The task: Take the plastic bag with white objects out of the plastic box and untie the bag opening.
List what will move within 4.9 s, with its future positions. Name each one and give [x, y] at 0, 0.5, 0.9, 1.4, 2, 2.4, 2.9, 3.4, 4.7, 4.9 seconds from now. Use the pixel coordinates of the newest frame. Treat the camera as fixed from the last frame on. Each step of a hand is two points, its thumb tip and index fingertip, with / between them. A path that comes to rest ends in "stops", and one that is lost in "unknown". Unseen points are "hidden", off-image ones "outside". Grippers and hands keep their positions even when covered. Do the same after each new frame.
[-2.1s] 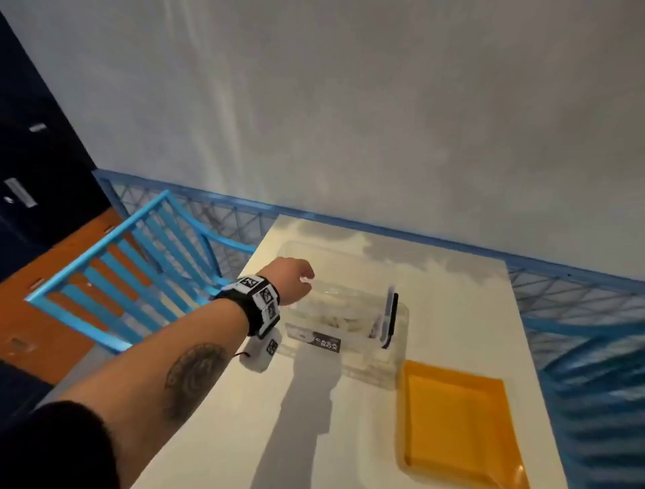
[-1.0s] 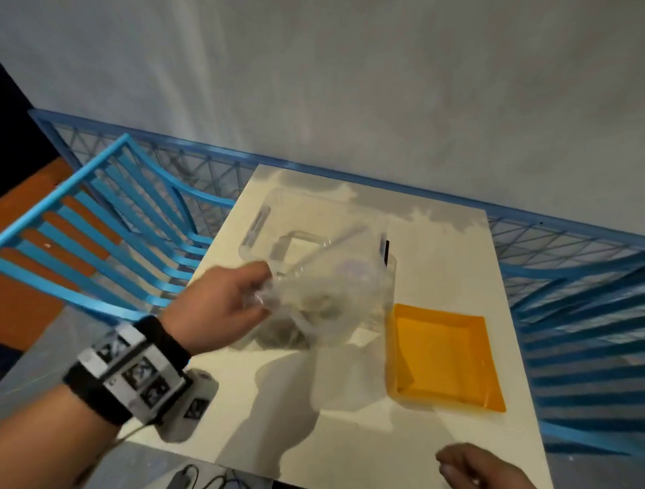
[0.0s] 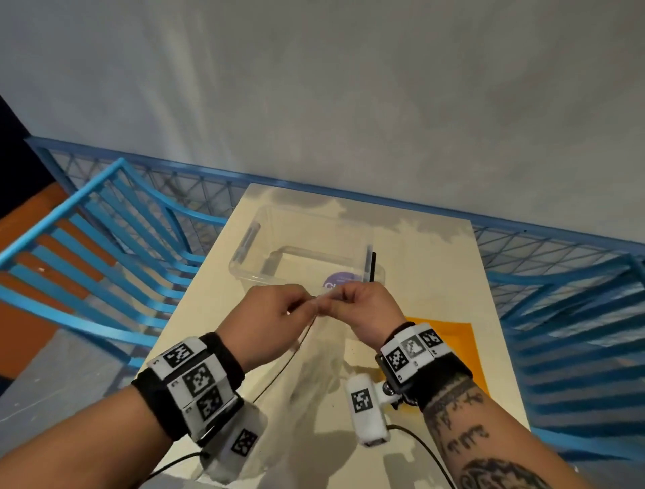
clear plastic bag: [307, 378] [308, 384] [311, 382] [316, 375] [329, 370] [323, 379] [319, 375] [310, 380] [322, 362] [333, 345]
left hand: [319, 302]/[317, 317] [330, 312]/[324, 322] [326, 315]/[322, 322] [320, 303]/[316, 312] [342, 320]/[322, 331] [323, 317]/[317, 331] [320, 323]/[317, 336] [314, 337]/[313, 350] [294, 315]/[280, 324] [294, 346]/[290, 317]
right hand: [318, 303]/[318, 305] [328, 301]/[327, 310] [337, 303]/[336, 318] [348, 299]/[349, 307] [348, 320]/[347, 322] [330, 324]/[339, 333] [333, 335]/[340, 340] [323, 350]/[337, 347] [321, 365]/[324, 362] [345, 331]/[341, 336]

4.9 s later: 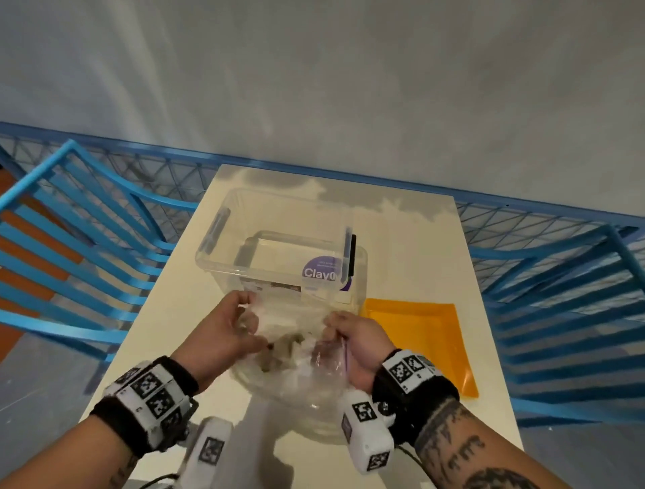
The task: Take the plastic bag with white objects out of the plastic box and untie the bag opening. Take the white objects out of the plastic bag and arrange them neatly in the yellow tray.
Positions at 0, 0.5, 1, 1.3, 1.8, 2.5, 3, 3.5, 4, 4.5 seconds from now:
clear plastic bag: [292, 358] [299, 341] [299, 351] [297, 353] [284, 337] stops
yellow tray: [420, 343] [420, 343] [420, 343] [420, 343] [420, 343] [418, 358] stops
white sachet 1: hidden hidden hidden hidden hidden [307, 341] [369, 329] [379, 321] [397, 320] [381, 339]
left hand: [266, 343]/[262, 312] [265, 313]/[257, 312] [270, 335]/[261, 311] [281, 365]/[279, 330] [284, 351]/[302, 336] [307, 325]/[307, 327] [383, 316]/[384, 313] [399, 331]/[398, 326] [372, 327]/[377, 317] [373, 335]/[361, 326]
right hand: [322, 322]/[318, 328] [341, 312]/[339, 329] [326, 326]/[345, 312] [323, 363]/[321, 328] [392, 389]/[386, 358] [390, 397]/[380, 387] [377, 304]/[376, 298] [392, 305]/[394, 318] [404, 303]/[409, 313] [379, 334]/[381, 335]

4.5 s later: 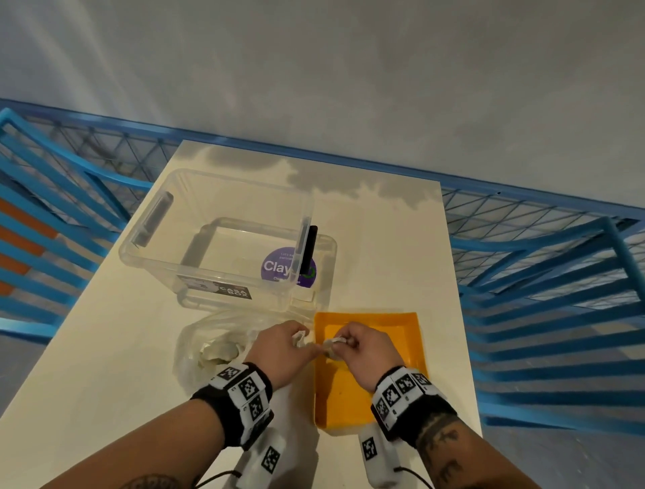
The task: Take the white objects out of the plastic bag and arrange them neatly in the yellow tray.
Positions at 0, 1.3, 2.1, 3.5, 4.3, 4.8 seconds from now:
white sachet 1: [335, 347] [329, 319] stops
white sachet 2: hidden [308, 329] [333, 329] [314, 332] [338, 360] [330, 341]
left hand: [324, 343]/[314, 331] [323, 340]/[320, 330] [331, 338]/[330, 340] [321, 337]/[322, 338] [321, 355]/[319, 344] [319, 355]/[316, 341]
right hand: [333, 341]/[335, 342] [339, 319]/[342, 324] [339, 328]/[340, 324] [329, 322]/[328, 315] [339, 352]/[342, 354] [331, 337]/[334, 334]

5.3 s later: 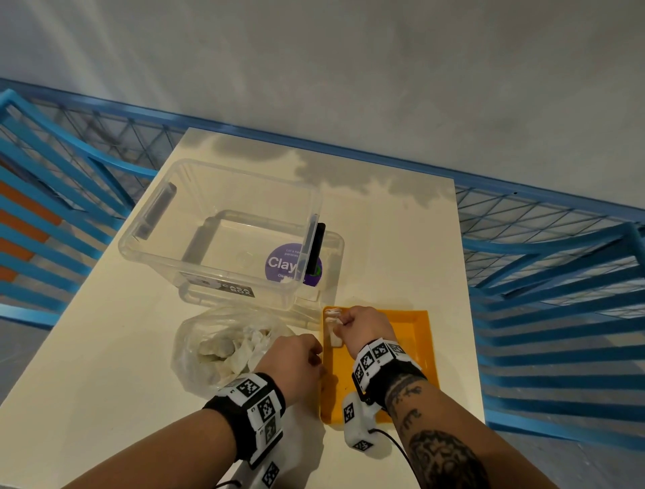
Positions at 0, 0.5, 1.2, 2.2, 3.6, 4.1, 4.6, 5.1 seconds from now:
white sachet 3: hidden hidden hidden [324, 350] [346, 366] [339, 352] stops
white sachet 4: hidden hidden hidden hidden [314, 348] [312, 352] [314, 337] [340, 339]
white sachet 5: hidden hidden hidden hidden [298, 347] [304, 343] [309, 340] [315, 336]
left hand: [320, 360]/[321, 346] [311, 346]/[314, 339] [263, 353]/[255, 365] [314, 332]/[319, 333] [324, 348]/[323, 354] [328, 366]/[318, 360] [317, 343]/[318, 335] [343, 339]/[340, 338]
right hand: [336, 325]/[339, 321] [344, 411]/[351, 401] [357, 433]/[352, 431] [333, 359]/[340, 334] [348, 365]/[356, 373] [335, 353]/[344, 355] [339, 338]/[352, 340] [350, 327]/[349, 330]

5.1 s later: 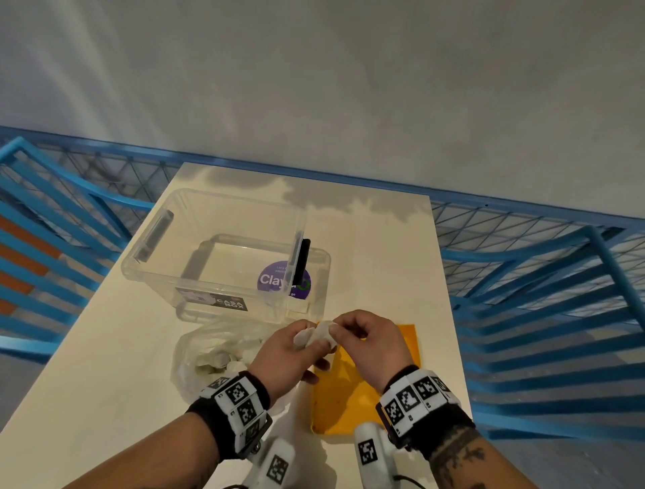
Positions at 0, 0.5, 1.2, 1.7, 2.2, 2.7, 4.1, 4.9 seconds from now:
white sachet 4: [322, 335] [334, 393] [328, 369] [327, 374] stops
white sachet 5: [302, 338] [291, 356] [301, 360] [298, 355] [319, 347] [333, 371] [326, 392] [326, 392]
left hand: [328, 339]/[326, 339] [307, 362]/[305, 363] [315, 378]/[311, 369] [312, 370]/[309, 367] [331, 356]/[334, 349] [313, 373]/[311, 360] [247, 377]/[251, 358] [245, 363]/[230, 367]
right hand: [334, 327]/[332, 329] [332, 382]/[334, 382] [323, 355]/[334, 349] [336, 345]/[341, 343] [324, 336]/[324, 336] [339, 361]/[337, 364] [337, 442]/[342, 427] [339, 434]/[340, 433]

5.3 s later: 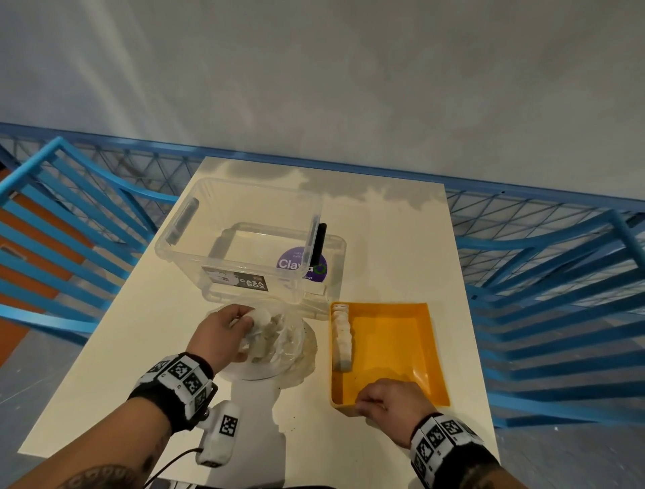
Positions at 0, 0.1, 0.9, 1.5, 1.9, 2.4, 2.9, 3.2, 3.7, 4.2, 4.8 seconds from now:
white sachet 6: [258, 325] [257, 321] [353, 297] [359, 310] [351, 379] [345, 368] [342, 375] [342, 375] [342, 375] [342, 375] hidden
white sachet 7: hidden hidden hidden [328, 315] [299, 320] [306, 328] [323, 323] [349, 307] [358, 333] [365, 346] [346, 383]
left hand: [248, 320]/[255, 320] [246, 314]/[256, 316] [352, 316]/[345, 312] [357, 320]/[351, 316] [321, 318]/[316, 329] [309, 319]/[312, 318] [332, 331]/[326, 312] [336, 316]/[337, 309] [352, 324]/[351, 327] [333, 327]/[327, 334] [318, 318]/[309, 328]
right hand: [351, 404]/[360, 419] [351, 404]/[357, 416] [366, 280]/[364, 286] [360, 300]/[358, 300] [353, 377]/[350, 372] [341, 356]/[341, 352] [330, 317]/[331, 318] [362, 306]/[362, 308] [358, 319]/[358, 310] [363, 333]/[364, 332] [341, 372]/[343, 370]

